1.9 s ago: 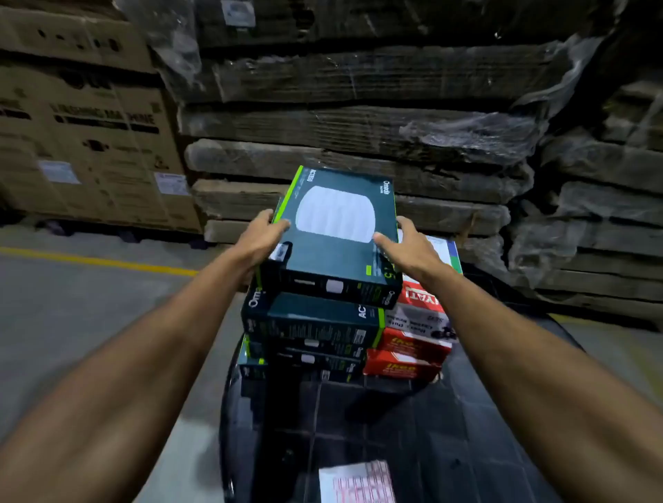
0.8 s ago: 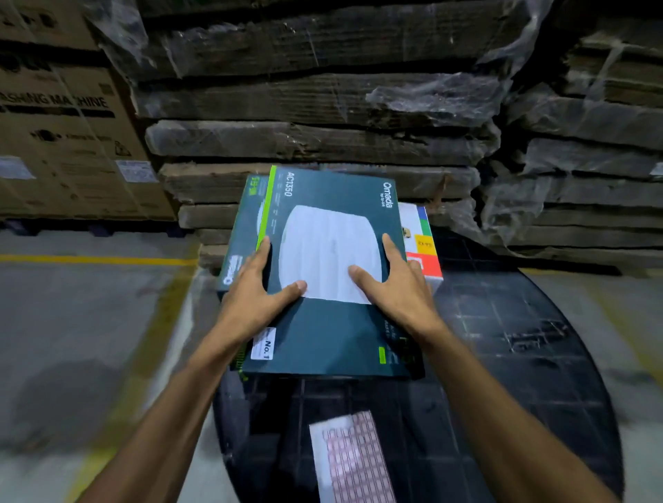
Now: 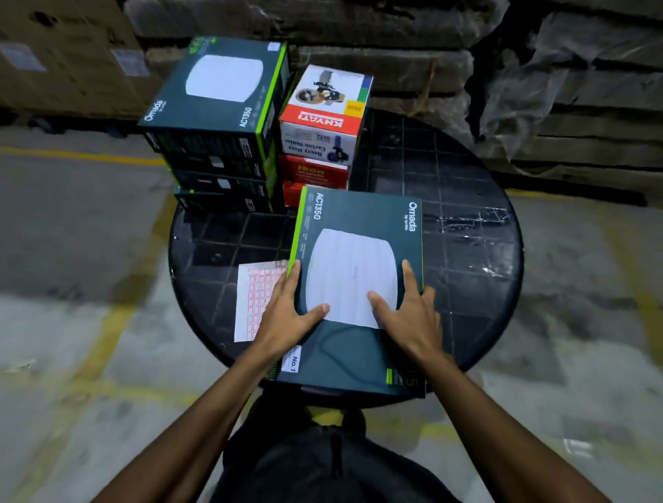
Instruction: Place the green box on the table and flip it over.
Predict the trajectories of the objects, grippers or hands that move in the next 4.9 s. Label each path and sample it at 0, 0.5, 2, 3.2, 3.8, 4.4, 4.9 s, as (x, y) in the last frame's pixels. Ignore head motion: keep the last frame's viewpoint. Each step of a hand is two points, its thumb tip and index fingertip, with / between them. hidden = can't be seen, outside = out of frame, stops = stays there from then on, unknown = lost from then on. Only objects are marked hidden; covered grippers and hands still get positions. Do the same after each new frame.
green Omada box: (352, 288) (353, 283) (360, 247) (364, 219) (360, 270) (361, 287) (359, 288)
left hand: (327, 305)/(295, 258) (330, 292)/(308, 258) (320, 265)/(303, 204) (321, 223)/(280, 181) (323, 220)/(298, 210) (332, 275)/(328, 250) (316, 362)/(311, 308)
right hand: (372, 291)/(408, 259) (371, 289)/(400, 263) (381, 282)/(417, 241) (399, 232)/(475, 205) (404, 243)/(443, 239) (387, 283)/(410, 261) (365, 375)/(387, 327)

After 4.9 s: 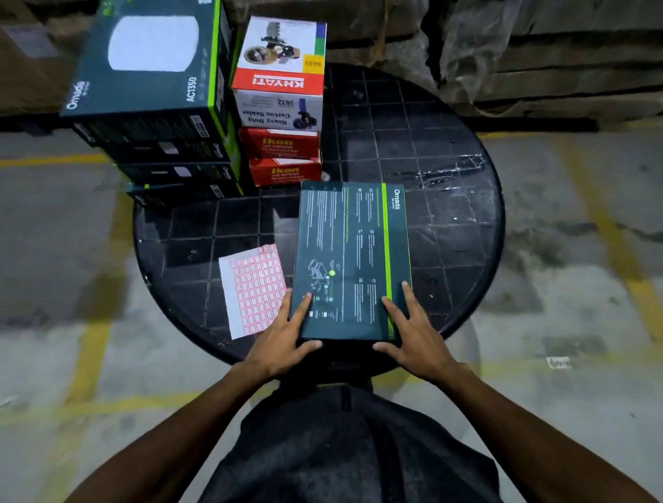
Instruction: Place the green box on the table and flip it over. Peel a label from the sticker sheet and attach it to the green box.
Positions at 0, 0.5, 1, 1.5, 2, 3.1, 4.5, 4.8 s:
green Omada box: (352, 260) (356, 239) (364, 219) (359, 248) (351, 264) (355, 297) (342, 283) (342, 283)
red and white sticker sheet: (254, 290) (254, 290) (254, 290) (254, 290) (254, 290) (254, 290) (210, 303) (216, 305)
left hand: (322, 342)/(306, 290) (319, 276)/(304, 242) (322, 198)/(308, 187) (330, 295)/(309, 265) (324, 339)/(305, 296) (332, 314)/(318, 281) (234, 299)/(229, 267) (236, 302)/(230, 269)
right hand: (373, 345)/(386, 294) (392, 281)/(401, 257) (400, 203)/(407, 194) (386, 292)/(400, 275) (369, 337)/(378, 298) (375, 306)/(376, 286) (238, 264)/(238, 251) (236, 264)/(234, 256)

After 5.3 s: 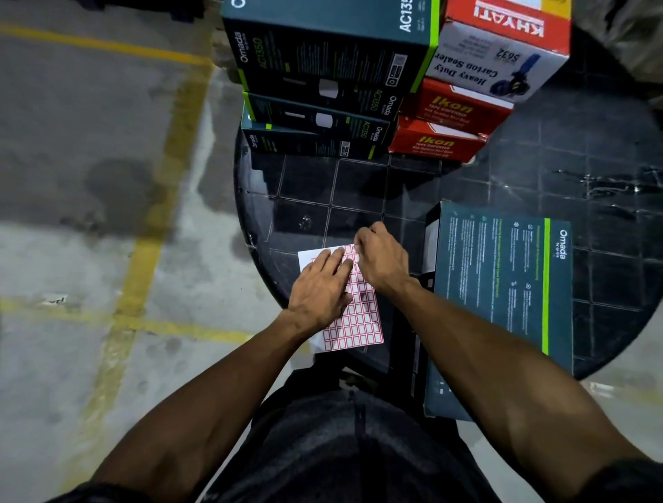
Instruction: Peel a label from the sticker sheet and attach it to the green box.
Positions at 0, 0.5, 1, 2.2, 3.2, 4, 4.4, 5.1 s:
green Omada box: (499, 307) (499, 307) (499, 307) (504, 354) (501, 335) (502, 345) (501, 348) (497, 348)
red and white sticker sheet: (343, 299) (341, 296) (330, 275) stops
small red-bordered label: (356, 247) (375, 246) (505, 213) (534, 226) (529, 216) (524, 218) (519, 216) (520, 209)
left hand: (353, 294)/(348, 253) (352, 292)/(346, 251) (399, 243)/(395, 228) (487, 258)/(476, 238) (485, 230)/(470, 239) (478, 252)/(481, 230) (480, 260)/(478, 237) (474, 261)/(494, 231)
right hand: (359, 245)/(358, 243) (375, 243)/(374, 249) (504, 230)/(504, 217) (525, 249)/(533, 224) (522, 236)/(532, 213) (520, 234)/(525, 216) (504, 230)/(516, 214) (507, 232)/(516, 211)

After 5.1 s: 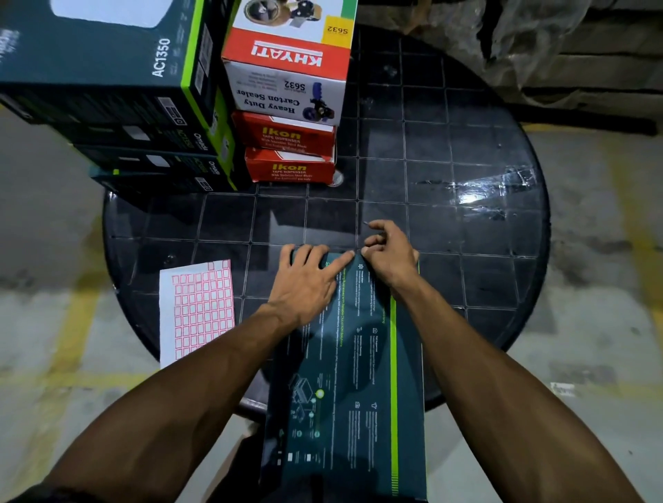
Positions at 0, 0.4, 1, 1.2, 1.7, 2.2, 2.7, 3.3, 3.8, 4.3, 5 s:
small red-bordered label: (367, 223) (361, 246) (351, 254) stops
left hand: (332, 279)/(347, 247) (331, 270)/(336, 249) (332, 269)/(334, 250) stops
right hand: (360, 247)/(365, 225) (361, 247)/(364, 245) (349, 254)/(352, 253) (348, 253)/(352, 251) (347, 251)/(353, 250) (346, 249)/(352, 249) (346, 248)/(351, 249) (373, 241)/(364, 230) (368, 282)/(357, 258) (366, 277)/(358, 255) (360, 269)/(355, 255)

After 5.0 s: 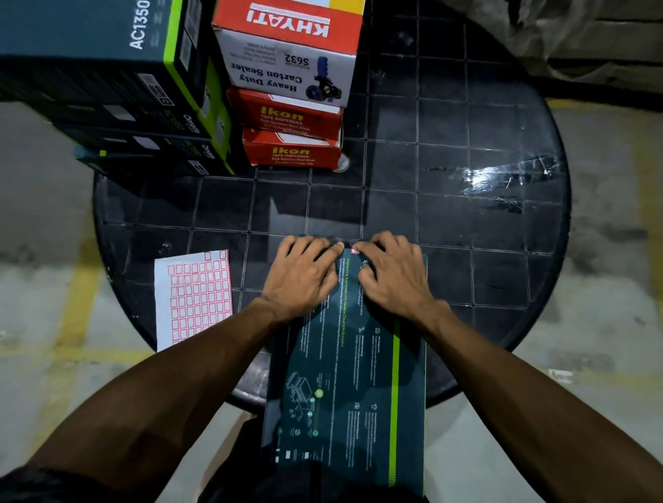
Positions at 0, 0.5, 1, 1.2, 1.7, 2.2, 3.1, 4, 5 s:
left hand: (333, 266)/(334, 245) (332, 267)/(332, 246) (333, 266)/(332, 246) (333, 267)/(333, 248) (330, 273)/(348, 239) (347, 255)/(357, 237) (351, 245)/(356, 251) (348, 250)/(358, 248) (346, 265)/(361, 240)
right hand: (365, 266)/(359, 249) (362, 264)/(352, 237) (360, 263)/(350, 239) (358, 265)/(351, 238) (361, 287)/(373, 246) (362, 291)/(377, 253) (371, 296)/(381, 276) (350, 340)/(377, 269) (349, 340)/(377, 269)

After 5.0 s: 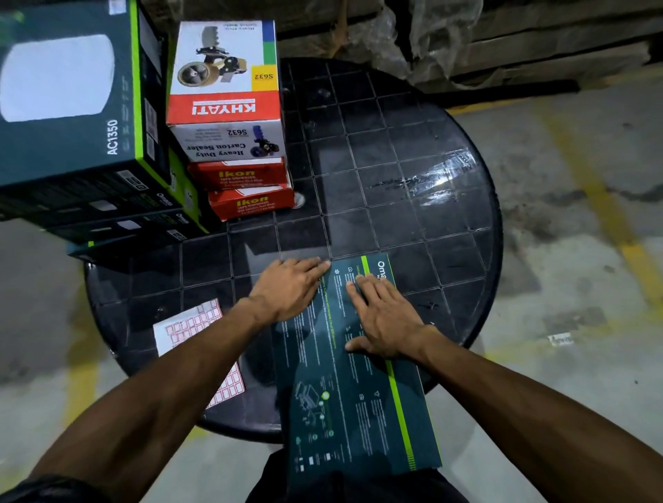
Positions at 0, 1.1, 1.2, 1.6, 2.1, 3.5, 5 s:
green Omada box: (350, 363) (350, 362) (350, 363) (348, 365) (347, 368) (341, 348) (319, 295)
red and white sticker sheet: (197, 342) (197, 342) (197, 342) (197, 342) (197, 342) (197, 342) (183, 372)
small red-bordered label: hidden (326, 263) (326, 264) (326, 264) (323, 263) (281, 259) (281, 259)
left hand: (321, 279)/(328, 257) (326, 279)/(329, 260) (326, 279)/(328, 261) (316, 278)/(301, 264) (303, 291)/(284, 258) (301, 352)/(274, 309) (218, 385)/(205, 360)
right hand: (339, 342)/(347, 276) (341, 305)/(350, 258) (341, 305)/(350, 259) (330, 272)/(323, 245) (328, 278)/(324, 266) (363, 309)/(384, 273) (285, 358)/(281, 328)

